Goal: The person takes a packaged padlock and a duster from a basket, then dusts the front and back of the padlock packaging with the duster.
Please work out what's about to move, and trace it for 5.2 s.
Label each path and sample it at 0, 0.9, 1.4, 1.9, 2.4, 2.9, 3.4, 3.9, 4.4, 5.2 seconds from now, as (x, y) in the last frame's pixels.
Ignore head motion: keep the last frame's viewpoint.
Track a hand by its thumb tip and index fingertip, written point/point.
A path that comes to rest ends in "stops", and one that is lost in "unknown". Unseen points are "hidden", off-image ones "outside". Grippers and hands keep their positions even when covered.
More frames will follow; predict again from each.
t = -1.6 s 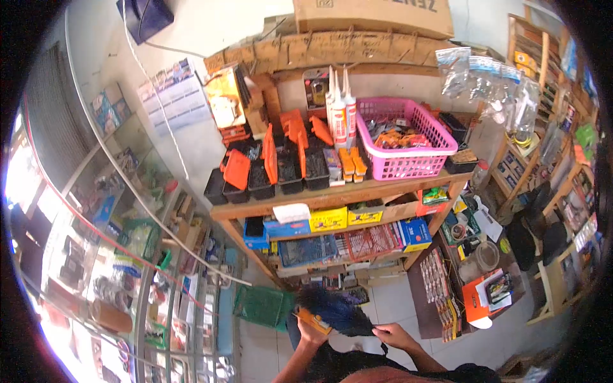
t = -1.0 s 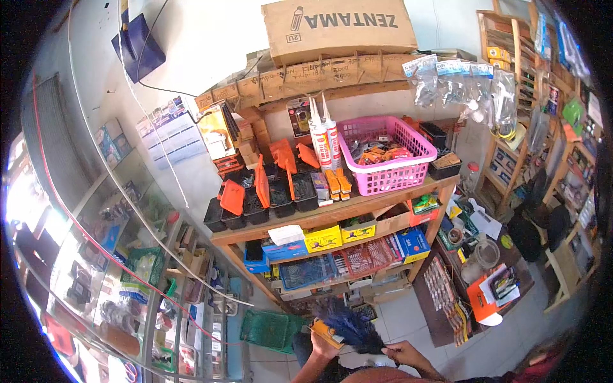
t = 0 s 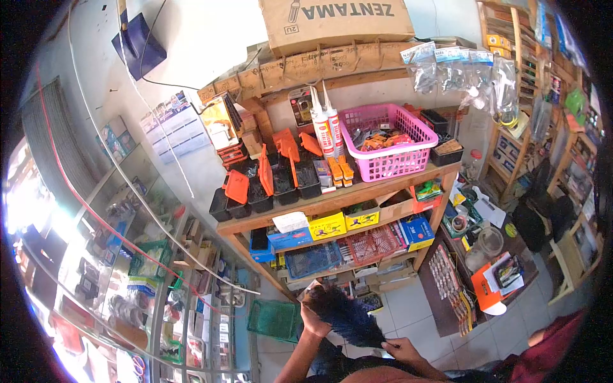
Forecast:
dark blue feather duster: (348, 318) (369, 301) (381, 298) (386, 293) (391, 298) (397, 302) (384, 314) (378, 318) (380, 316) (383, 300)
padlock in yellow packaging: (310, 296) (336, 265) (348, 271) (356, 282) (366, 290) (373, 297) (379, 275) (382, 282) (365, 273) (370, 274)
left hand: (307, 291)/(326, 283) (329, 268)/(355, 259) (339, 262)/(362, 253) (349, 264)/(373, 256) (362, 267)/(384, 262) (369, 279)/(391, 274) (369, 279)/(393, 274) (369, 284)/(396, 280) (345, 273)/(378, 262) (364, 279)/(389, 274)
right hand: (382, 344)/(384, 348) (400, 333)/(404, 339) (408, 333)/(412, 344) (411, 332)/(414, 342) (412, 337)/(414, 348) (414, 343)/(415, 353) (410, 349)/(414, 361) (412, 348)/(412, 352) (411, 352)/(411, 352) (410, 341)/(410, 341)

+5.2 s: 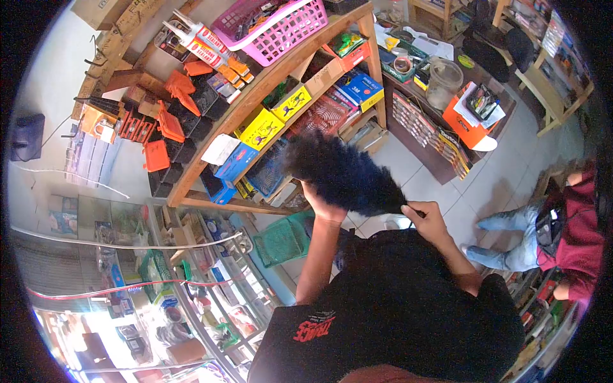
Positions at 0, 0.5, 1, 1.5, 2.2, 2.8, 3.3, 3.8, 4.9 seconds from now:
dark blue feather duster: (347, 177) (348, 189) (341, 197) (337, 187) (342, 157) (322, 179) (338, 159) (349, 198) (324, 187)
padlock in yellow packaging: (310, 157) (313, 155) (319, 160) (320, 151) (321, 177) (328, 184) (333, 189) (320, 165) (314, 206)
left hand: (308, 166)/(334, 146) (302, 165)/(324, 144) (302, 168)/(328, 147) (302, 163)/(327, 143) (315, 162)/(346, 142) (325, 176)/(359, 156) (319, 173)/(351, 154) (309, 171)/(326, 152) (305, 193)/(327, 171)
right hand: (402, 212)/(403, 211) (407, 214)/(411, 215) (402, 211)/(405, 212) (397, 206)/(399, 205) (395, 196)/(401, 204) (383, 200)/(387, 204) (387, 200)/(388, 204) (404, 216)/(406, 220) (377, 212)/(384, 218)

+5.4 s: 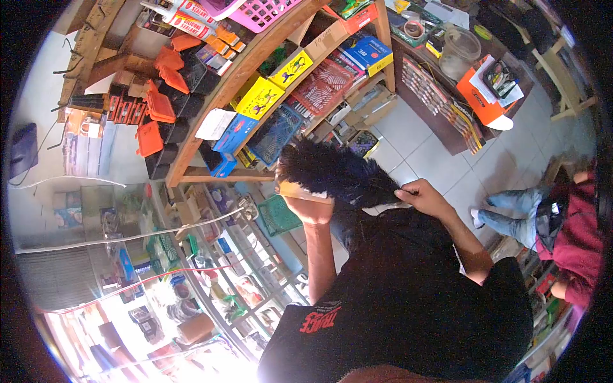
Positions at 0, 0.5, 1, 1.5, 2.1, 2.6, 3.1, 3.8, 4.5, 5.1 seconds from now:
dark blue feather duster: (340, 174) (348, 192) (339, 205) (327, 201) (350, 138) (337, 193) (333, 178) (321, 176) (307, 187) (313, 174)
padlock in yellow packaging: (305, 192) (280, 178) (285, 176) (296, 166) (309, 176) (310, 159) hidden hidden (305, 159) hidden
left hand: (284, 177)/(296, 152) (263, 177)/(268, 153) (262, 185)/(282, 152) (281, 171)/(300, 149) (297, 168)/(308, 164) (298, 178)/(309, 157) (287, 176)/(300, 155) (287, 174)/(301, 154) (271, 184)/(287, 152) (270, 186)/(282, 161)
right hand: (394, 194)/(405, 199) (403, 213)/(415, 216) (402, 213)/(412, 214) (390, 204)/(399, 208) (407, 179)/(415, 198) (403, 204)/(412, 211) (389, 203)/(395, 206) (375, 208)/(381, 202) (391, 212)/(383, 195) (397, 214)/(390, 199)

